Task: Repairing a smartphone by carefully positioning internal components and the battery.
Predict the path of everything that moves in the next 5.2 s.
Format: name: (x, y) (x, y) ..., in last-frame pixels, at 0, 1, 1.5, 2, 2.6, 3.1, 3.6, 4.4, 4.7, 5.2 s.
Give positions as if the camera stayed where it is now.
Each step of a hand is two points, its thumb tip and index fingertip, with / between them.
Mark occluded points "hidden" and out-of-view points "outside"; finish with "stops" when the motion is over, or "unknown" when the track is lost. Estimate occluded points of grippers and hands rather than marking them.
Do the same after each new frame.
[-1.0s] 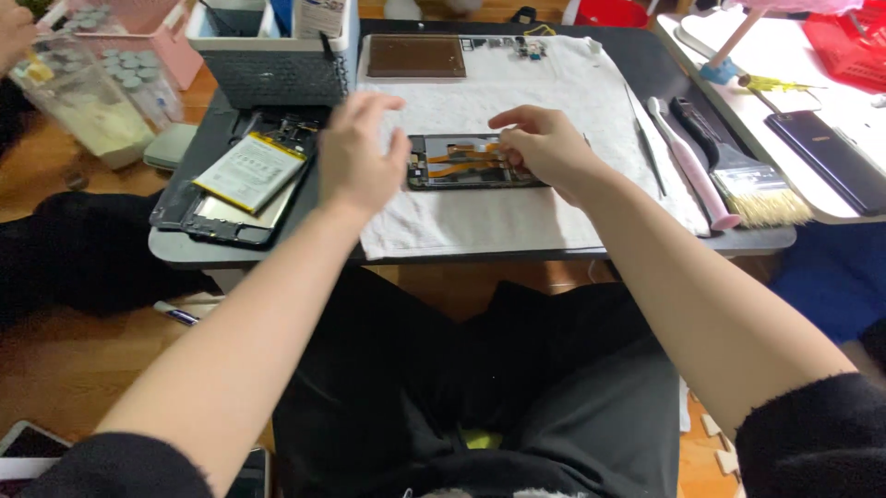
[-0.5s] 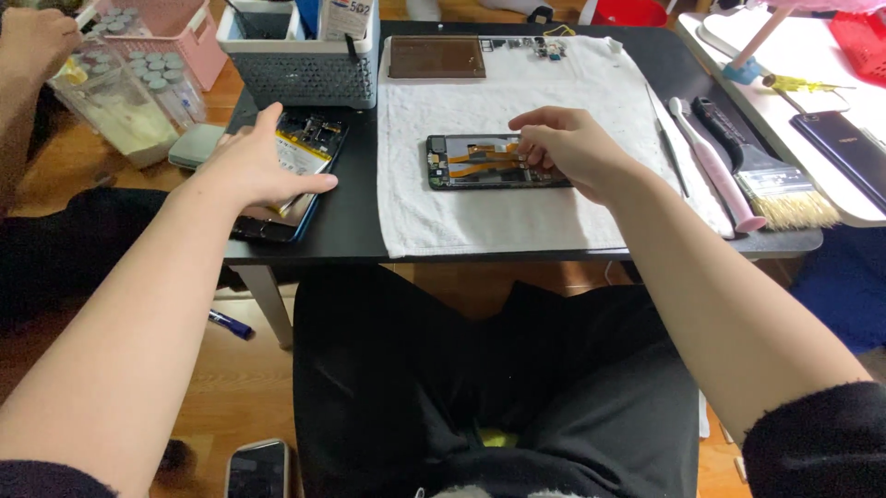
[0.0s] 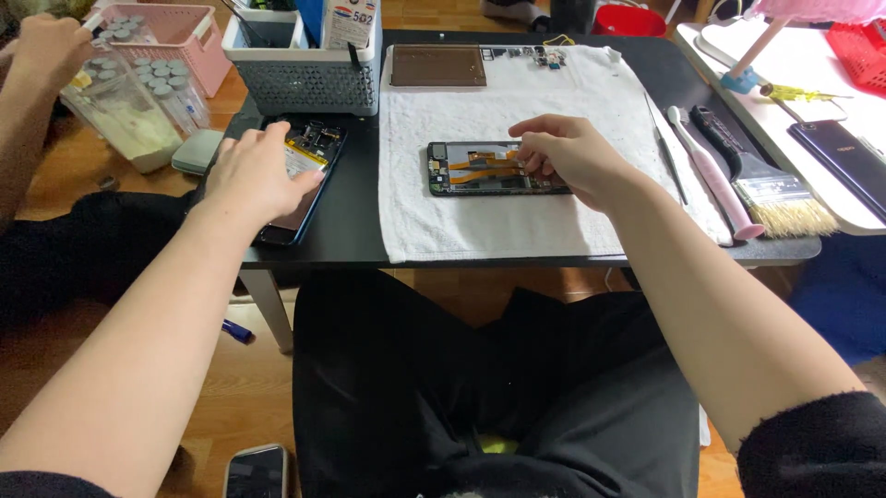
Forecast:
white phone battery with yellow edges: (281, 169) (513, 144) (515, 146) (503, 150) (494, 153) (489, 152) (491, 165) stops
left hand: (316, 174)/(284, 127) (521, 179)/(539, 71) (421, 140)/(427, 110) (433, 151)/(445, 146) (470, 158)/(460, 147) (492, 186)/(458, 143) (483, 187)/(458, 144) (467, 173)/(468, 146) (484, 182)/(492, 160) (503, 176)/(490, 169)
right hand: (525, 142)/(512, 135) (510, 134)/(536, 159) (523, 136)/(525, 142) (505, 147)/(516, 152) (497, 150)/(521, 154) (498, 137)/(531, 155) (532, 170)/(545, 182) (529, 180)/(548, 184) stops

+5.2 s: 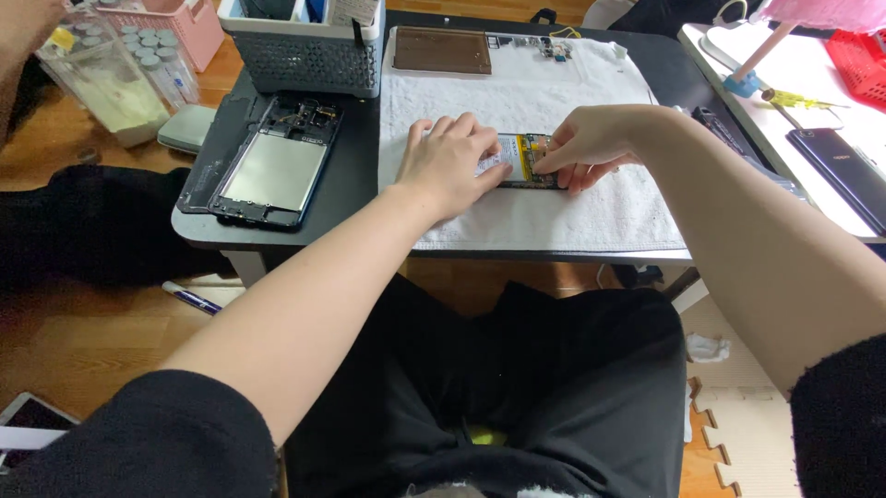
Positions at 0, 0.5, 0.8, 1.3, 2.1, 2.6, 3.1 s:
left hand: (506, 166)/(493, 158) (509, 166)/(501, 148) (510, 165)/(502, 146) (504, 159)/(500, 143) (503, 156)/(496, 141) (504, 172)/(507, 166) (515, 178)/(513, 161)

